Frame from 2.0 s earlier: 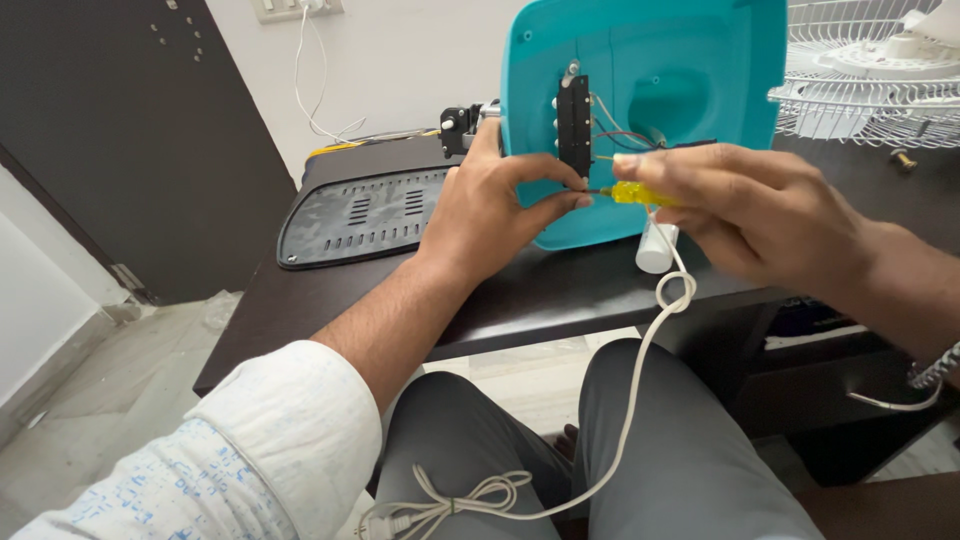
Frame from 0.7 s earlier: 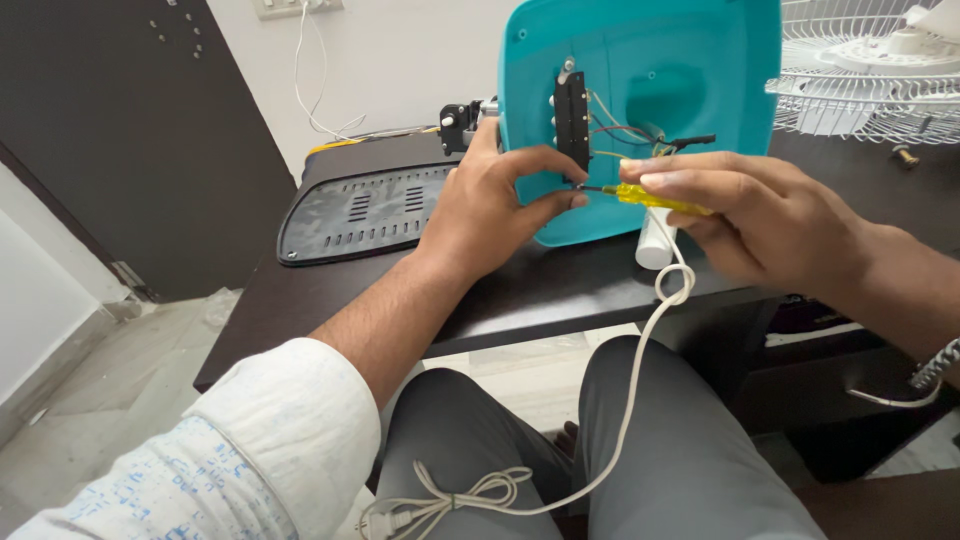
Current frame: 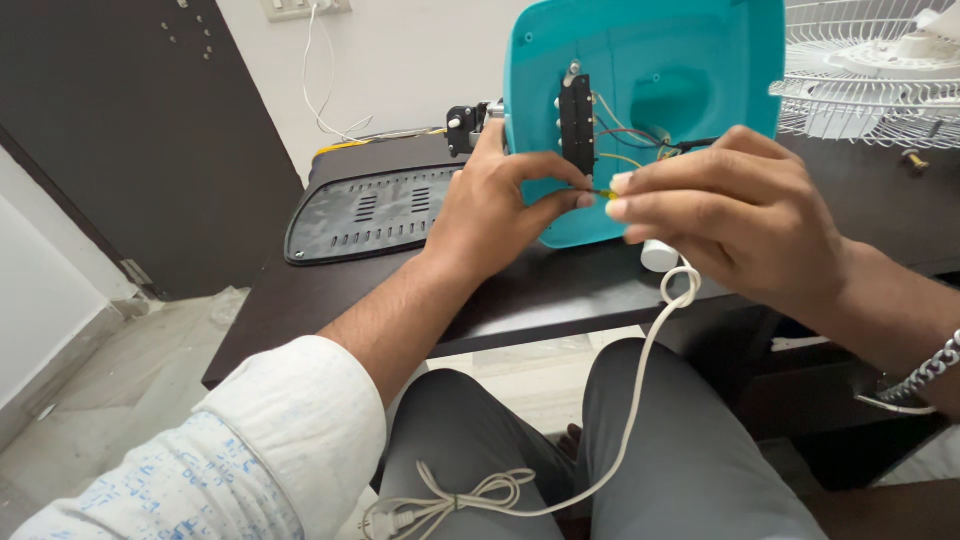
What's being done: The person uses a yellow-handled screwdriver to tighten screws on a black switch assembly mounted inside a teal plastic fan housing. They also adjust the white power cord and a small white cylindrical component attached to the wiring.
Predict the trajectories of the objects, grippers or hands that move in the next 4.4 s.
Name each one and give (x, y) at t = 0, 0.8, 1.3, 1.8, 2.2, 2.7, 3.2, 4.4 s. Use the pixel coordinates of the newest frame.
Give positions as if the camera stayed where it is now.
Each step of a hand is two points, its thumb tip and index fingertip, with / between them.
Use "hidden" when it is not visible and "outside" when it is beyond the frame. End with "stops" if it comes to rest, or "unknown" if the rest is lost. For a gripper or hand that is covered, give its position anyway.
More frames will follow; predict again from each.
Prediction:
yellow-handled screwdriver: (614, 195) (618, 198) (618, 201) (614, 194) (612, 202) (605, 199) (611, 201) (624, 213)
right hand: (636, 234)/(624, 215) (652, 222)/(637, 207) (643, 243)/(644, 219) (632, 227)/(625, 212) (656, 237)/(640, 225) (628, 238)/(619, 210) (648, 246)/(635, 228) (642, 256)/(635, 238)

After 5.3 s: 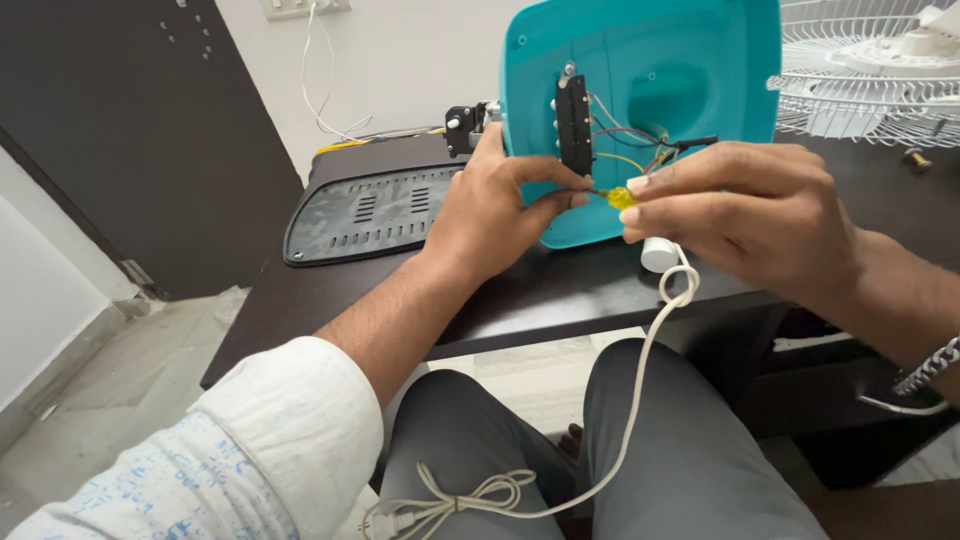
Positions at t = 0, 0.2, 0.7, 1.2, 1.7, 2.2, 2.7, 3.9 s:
yellow-handled screwdriver: (622, 199) (619, 205) (616, 202) (609, 201) (631, 212) (641, 200) (762, 121) (636, 228)
left hand: (582, 204)/(582, 184) (582, 203)/(582, 184) (582, 205)/(583, 183) (581, 204)/(582, 183) (577, 203)/(580, 182) (580, 204)/(579, 143) (570, 189)/(477, 48) (325, 256)/(339, 238)
right hand: (637, 236)/(639, 208) (659, 236)/(634, 215) (627, 232)/(631, 207) (644, 242)/(626, 233) (630, 249)/(655, 209) (629, 219)/(681, 192) (775, 73)/(797, 58) (580, 257)/(586, 237)

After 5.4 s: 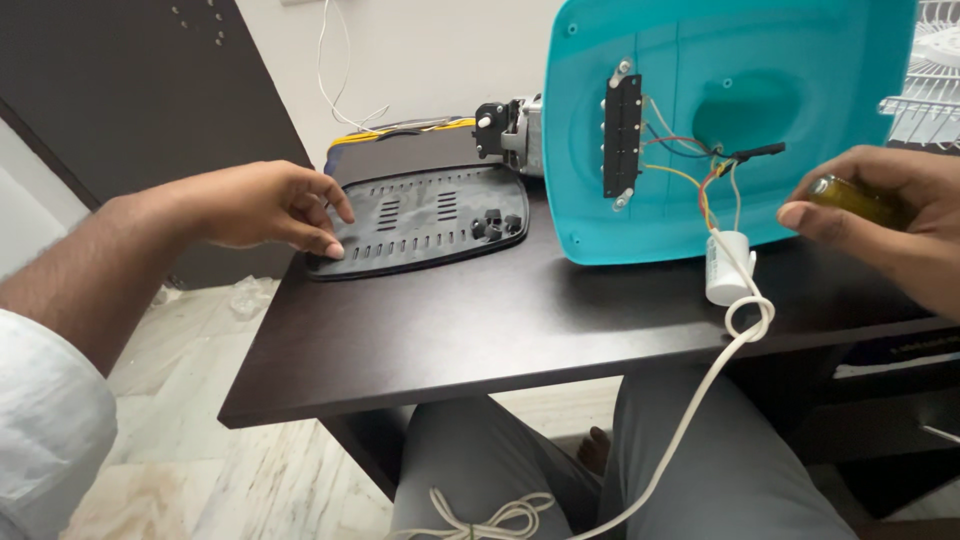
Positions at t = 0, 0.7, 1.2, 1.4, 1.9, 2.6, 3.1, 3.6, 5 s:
yellow-handled screwdriver: (855, 199) (920, 86) (850, 137) (843, 133) (837, 9) (855, 153) (843, 123) (842, 118) (920, 125)
white power cord: (701, 395) (701, 395) (701, 395) (701, 395) (701, 395) (701, 395) (637, 354) (632, 345) (703, 389)
white cylindrical capacitor: (729, 267) (729, 267) (729, 267) (729, 267) (729, 267) (721, 263) (755, 173) (761, 160) (904, 85)
left hand: (346, 257)/(346, 228) (504, 105)/(493, 57) (762, 101)/(767, 10) (756, 104)/(748, 17) (716, 155)/(711, 104) (748, 304)/(668, 176) (721, 194)/(670, 99) (731, 158)/(722, 56) (764, 338)/(690, 228)
right hand: (791, 214)/(803, 212) (832, 83)/(791, 114) (792, 88)/(748, 111) (782, 98)/(749, 111) (763, 32)/(761, 27) (785, 177)/(773, 181) (780, 149)/(758, 148) (786, 122)/(783, 119) (844, 126)/(841, 115)

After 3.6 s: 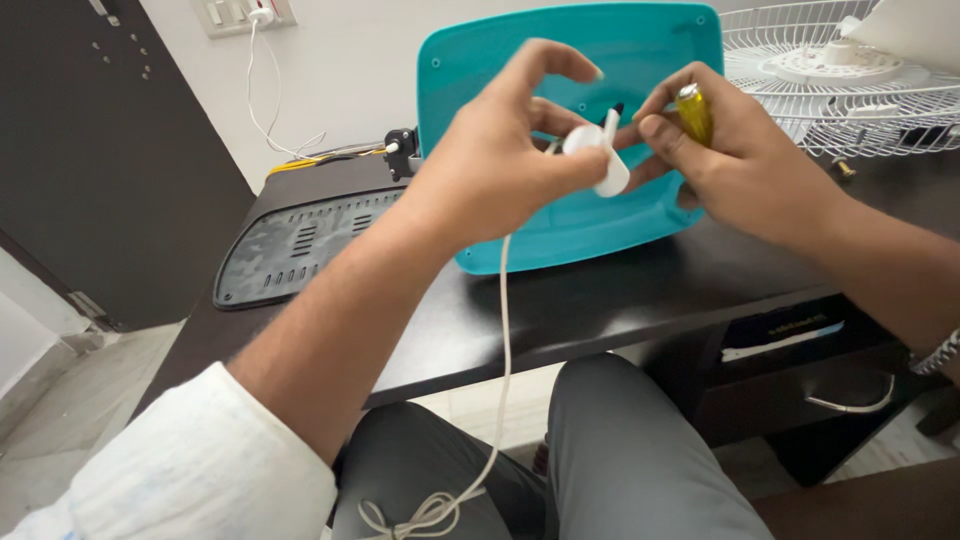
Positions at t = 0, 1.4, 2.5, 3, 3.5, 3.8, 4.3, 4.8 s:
yellow-handled screwdriver: (694, 117) (750, 120) (836, 222) (772, 348) outside (893, 106) (736, 139) (680, 120)
white power cord: (507, 330) (582, 365) (690, 223) (711, 213) (851, 83) (802, 165) (875, 123) (805, 108)
white cylindrical capacitor: (597, 158) (678, 88) (618, 240) stops
left hand: (597, 158)/(583, 69) (641, 315)/(579, 223) (659, 46)/(645, 20) (626, 28)/outside (681, 91)/(668, 58) (678, 109)/(659, 84) (650, 93)/(627, 63) (588, 98)/(582, 80)
right hand: (649, 124)/(651, 121) (692, 124)/(691, 114) (775, 205)/(759, 209) (723, 364)/(723, 361) (923, 107)/(922, 100) (830, 122)/(835, 107) (683, 150)/(676, 130) (638, 127)/(639, 108)

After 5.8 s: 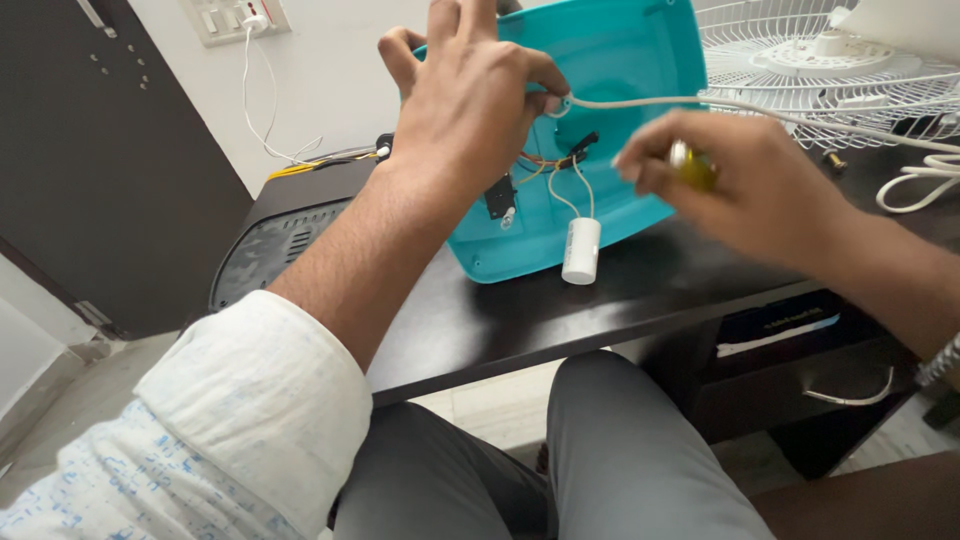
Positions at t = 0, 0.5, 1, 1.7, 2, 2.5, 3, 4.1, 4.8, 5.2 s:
yellow-handled screwdriver: (693, 165) (647, 233) (686, 133) (637, 79) (633, 87) (676, 79) (654, 122) (643, 85) (646, 68) (656, 67)
white power cord: (727, 104) (723, 109) (636, 108) (617, 109) (608, 109) (595, 110) (606, 109) (863, 151) (891, 141) (875, 130)
white cylindrical capacitor: (581, 251) (577, 255) (614, 193) (594, 158) (587, 156) (586, 151) (580, 150) (588, 148) stops
left hand: (545, 108)/(555, 96) (546, 115)/(557, 97) (541, 118)/(557, 97) (565, 134)/(555, 103) (582, 136)/(559, 97) (575, 129)/(560, 104) (577, 133)/(561, 105) (587, 132)/(567, 101) (583, 126)/(566, 102) (584, 137)/(566, 102)
right hand: (643, 175)/(628, 161) (605, 279)/(595, 244) (641, 182)/(631, 175) (593, 117)/(590, 124) (598, 113)/(595, 107) (617, 111)/(625, 98) (599, 146)/(614, 115) (599, 111)/(599, 102) (589, 103)/(586, 101) (591, 99)/(592, 108)

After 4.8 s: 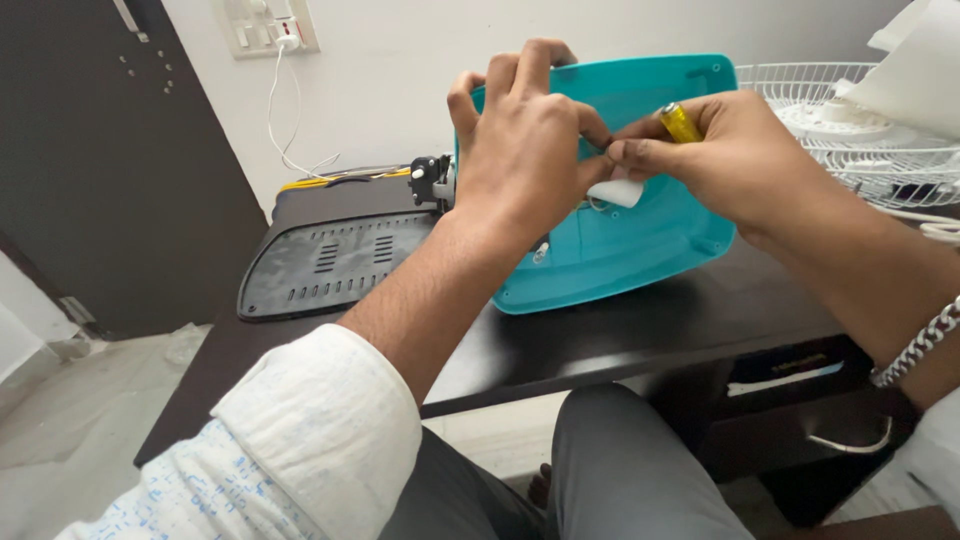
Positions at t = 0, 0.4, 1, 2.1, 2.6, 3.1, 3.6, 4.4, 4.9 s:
yellow-handled screwdriver: (679, 126) (688, 126) (695, 148) (740, 153) (730, 137) (719, 147) (712, 139) (676, 144) (682, 140)
white power cord: (907, 214) (894, 203) (911, 201) (650, 149) (651, 149) (931, 215) (918, 214) (897, 213) (770, 168)
right hand: (624, 153)/(619, 150) (625, 149)/(623, 156) (622, 145)/(652, 152) (693, 138)/(724, 132) (689, 142)/(705, 110) (676, 155)/(694, 125) (668, 150)/(703, 88) (693, 144)/(667, 103) (682, 146)/(698, 100)

